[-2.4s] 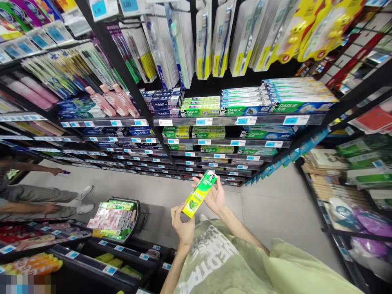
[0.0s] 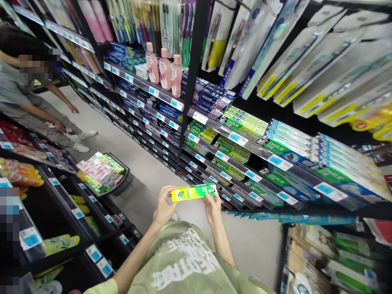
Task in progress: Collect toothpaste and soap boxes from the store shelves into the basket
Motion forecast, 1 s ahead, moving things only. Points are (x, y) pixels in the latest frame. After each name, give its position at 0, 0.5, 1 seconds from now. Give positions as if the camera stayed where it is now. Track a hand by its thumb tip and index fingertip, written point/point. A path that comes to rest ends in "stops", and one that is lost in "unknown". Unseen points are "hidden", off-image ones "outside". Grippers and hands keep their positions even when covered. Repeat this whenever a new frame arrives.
green and yellow toothpaste box: (193, 193) (193, 185) (194, 165)
left hand: (179, 198)/(177, 190) (180, 193)/(190, 197) (185, 170)/(183, 170)
right hand: (206, 192)/(208, 190) (194, 177)/(200, 176) (195, 158)/(202, 159)

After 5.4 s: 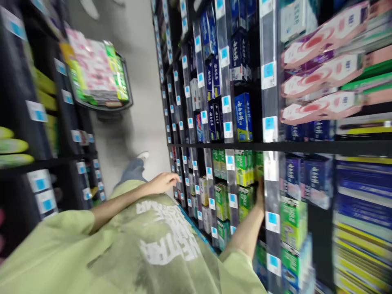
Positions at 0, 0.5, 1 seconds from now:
left hand: (170, 179)/(175, 181) (154, 207)/(162, 206) (149, 202)/(155, 203)

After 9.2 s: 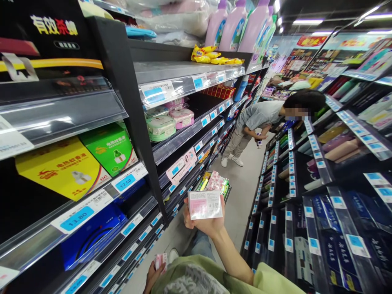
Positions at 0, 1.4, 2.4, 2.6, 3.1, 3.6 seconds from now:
pink Lux soap box: (205, 205) (197, 198) (199, 201) (199, 201) (204, 195) (203, 196)
right hand: (222, 193)/(185, 201) (200, 192)/(201, 191) (195, 209)/(207, 201) (195, 209)/(208, 201) (205, 191)/(202, 194) (204, 189)/(200, 195)

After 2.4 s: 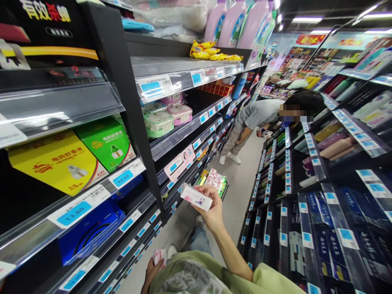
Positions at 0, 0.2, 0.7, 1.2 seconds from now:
pink Lux soap box: (196, 197) (197, 197) (202, 191) (201, 192)
right hand: (192, 205)/(205, 197) (192, 204)/(205, 197) (203, 187)/(200, 190) (201, 185)/(197, 191)

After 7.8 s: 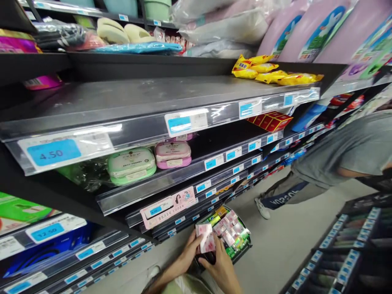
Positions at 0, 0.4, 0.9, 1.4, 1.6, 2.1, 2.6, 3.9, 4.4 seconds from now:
pink Lux soap box: (206, 238) (175, 248) (144, 289) outside outside (132, 292) (130, 288) (131, 287) (122, 286)
left hand: (205, 237)/(206, 229) (167, 258)/(173, 239) (128, 292)/(145, 258) outside/(129, 276) outside/(129, 277) outside/(135, 267) outside/(131, 262) outside/(133, 265) outside/(136, 269)
right hand: (201, 257)/(207, 234) (172, 266)/(185, 246) (156, 293)/(143, 287) outside outside/(134, 292) outside/(152, 280) outside/(152, 280) outside/(150, 284) outside

